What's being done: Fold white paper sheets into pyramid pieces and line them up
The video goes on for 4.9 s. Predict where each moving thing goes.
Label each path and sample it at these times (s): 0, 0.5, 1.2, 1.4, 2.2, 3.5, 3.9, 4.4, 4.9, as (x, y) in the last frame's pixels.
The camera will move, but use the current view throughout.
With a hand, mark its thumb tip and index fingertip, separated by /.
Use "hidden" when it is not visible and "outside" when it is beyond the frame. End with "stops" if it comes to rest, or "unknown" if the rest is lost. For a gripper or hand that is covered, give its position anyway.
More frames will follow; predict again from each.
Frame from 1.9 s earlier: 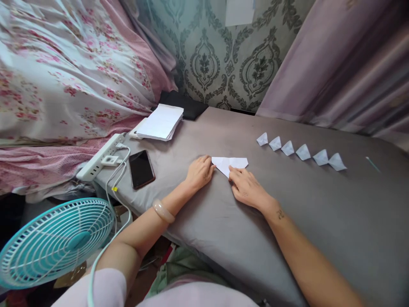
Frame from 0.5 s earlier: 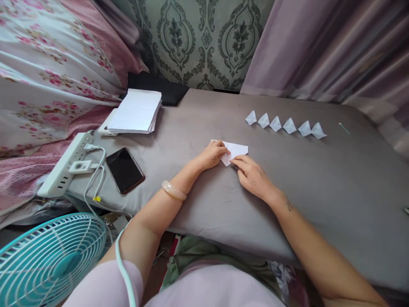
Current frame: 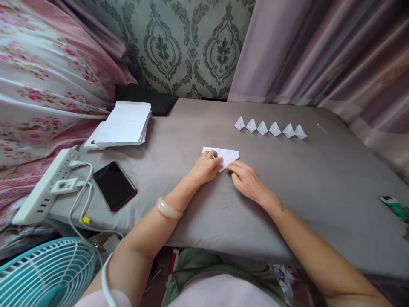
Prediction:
left hand: (222, 165)/(223, 162) (222, 167)/(222, 163) (222, 166)/(222, 165) (223, 167)/(222, 164) (202, 152)/(208, 145) (212, 154)/(216, 157) (211, 156)/(216, 157) (206, 153)/(208, 154) (206, 153)/(206, 158)
right hand: (234, 175)/(221, 170) (237, 152)/(229, 148) (232, 153)/(224, 149) (227, 154)/(224, 152) (224, 157)/(219, 157) (238, 159)/(229, 159) (234, 162)/(228, 156) (222, 165)/(220, 155) (222, 166)/(221, 155)

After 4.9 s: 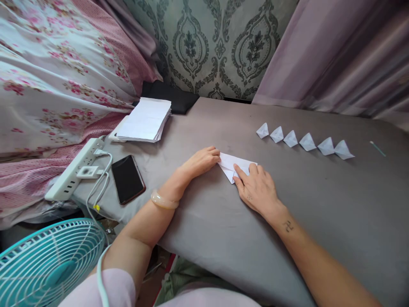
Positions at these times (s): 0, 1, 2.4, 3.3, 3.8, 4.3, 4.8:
white folded paper sheet: (233, 165) (241, 167) (236, 169) (246, 167) (245, 165) stops
left hand: (219, 160)/(219, 165) (229, 164)/(229, 165) (223, 157)/(223, 157) (230, 164)/(228, 163) (228, 165)/(226, 167) (227, 168)/(223, 169) (224, 165)/(219, 168)
right hand: (236, 177)/(235, 165) (232, 176)/(235, 164) (252, 170)/(250, 156) (265, 170)/(264, 159) (269, 173)/(257, 172) (260, 174)/(258, 177) (261, 172)/(264, 180)

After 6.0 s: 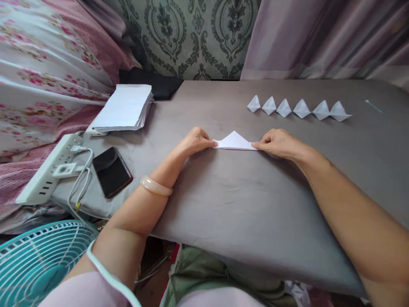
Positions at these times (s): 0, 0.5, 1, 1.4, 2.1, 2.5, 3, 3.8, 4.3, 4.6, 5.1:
white folded paper sheet: (235, 142) (236, 143) (235, 141) (235, 142) (236, 141) (237, 140) (237, 140) (237, 141) (241, 126) (253, 146) (251, 151)
left hand: (218, 145)/(209, 148) (220, 145)/(209, 150) (218, 145)/(208, 150) (216, 144)/(213, 142) (217, 147)/(226, 148) (225, 155)/(234, 148) (225, 155)/(231, 149) (228, 148)/(228, 146) (229, 133)/(229, 138) (246, 148)/(243, 152) (247, 150)/(243, 156)

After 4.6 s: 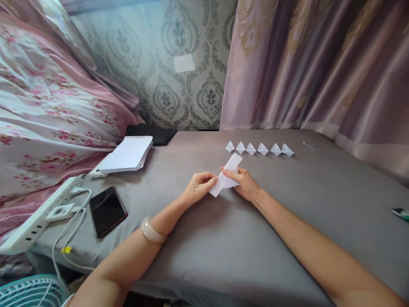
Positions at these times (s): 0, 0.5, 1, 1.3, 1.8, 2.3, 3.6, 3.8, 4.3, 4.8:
white folded paper sheet: (226, 177) (224, 181) (234, 172) (230, 168) (197, 167) (195, 166) (197, 173) (198, 174) (197, 176) (197, 178)
left hand: (221, 178)/(221, 182) (222, 180)/(220, 185) (225, 183)/(227, 187) (224, 181)/(226, 185) (188, 154)/(193, 154) (187, 154)/(191, 152) (195, 158)/(196, 152) (196, 158)/(197, 152) stops
right hand: (224, 170)/(222, 169) (224, 168)/(223, 169) (234, 155)/(234, 157) (229, 156)/(228, 155) (195, 160)/(198, 155) (195, 159)/(192, 158) (197, 157)/(196, 156) (197, 158)/(197, 157) (198, 157)/(196, 154) (199, 156)/(196, 155)

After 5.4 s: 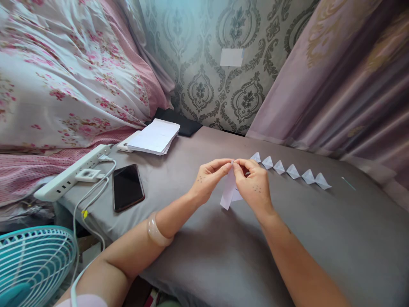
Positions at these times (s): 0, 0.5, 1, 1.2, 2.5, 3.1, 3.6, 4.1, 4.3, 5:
white folded paper sheet: (229, 188) (223, 186) (219, 184) (223, 187) (219, 189) (220, 186) (226, 186) (227, 192) (225, 192) (231, 194)
left hand: (233, 167)/(235, 162) (225, 160)/(228, 163) (222, 156)/(223, 159) (226, 159)/(227, 162) (224, 163)/(222, 166) (226, 163)/(227, 160) (229, 163)/(226, 163) (229, 163)/(226, 167) (229, 163)/(225, 168) (229, 170)/(228, 172)
right hand: (235, 164)/(230, 165) (227, 164)/(224, 169) (223, 172)/(225, 173) (225, 166)/(225, 164) (225, 168)/(220, 160) (232, 176)/(224, 158) (233, 161)/(227, 166) (227, 167)/(225, 172) (226, 168)/(223, 173) (228, 173)/(229, 177)

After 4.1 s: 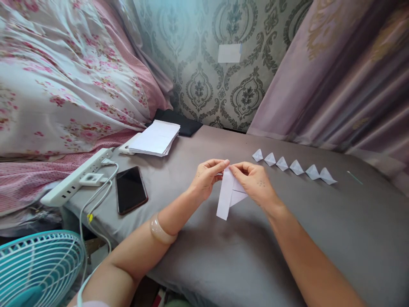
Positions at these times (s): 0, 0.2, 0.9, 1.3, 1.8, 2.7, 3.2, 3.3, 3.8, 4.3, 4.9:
white folded paper sheet: (229, 191) (228, 192) (234, 193) (233, 200) (233, 206) (248, 196) (231, 168) (229, 167) (225, 171) (224, 173) (223, 174)
left hand: (230, 162)/(228, 166) (230, 162)/(226, 167) (231, 169)/(231, 171) (236, 174)/(231, 177) (234, 180)/(230, 180) (245, 177)/(245, 176) (225, 157)/(223, 158) (223, 156)/(220, 157) (223, 157)/(222, 159) (225, 160)/(225, 157) (227, 161)/(226, 155)
right hand: (229, 166)/(227, 171) (228, 167)/(225, 172) (230, 172)/(231, 175) (232, 183)/(231, 182) (241, 203)/(232, 188) (245, 199)/(242, 200) (236, 171)/(239, 166) (231, 167)/(232, 163) (229, 169)/(227, 161) (229, 168)/(226, 159) (228, 167)/(226, 155)

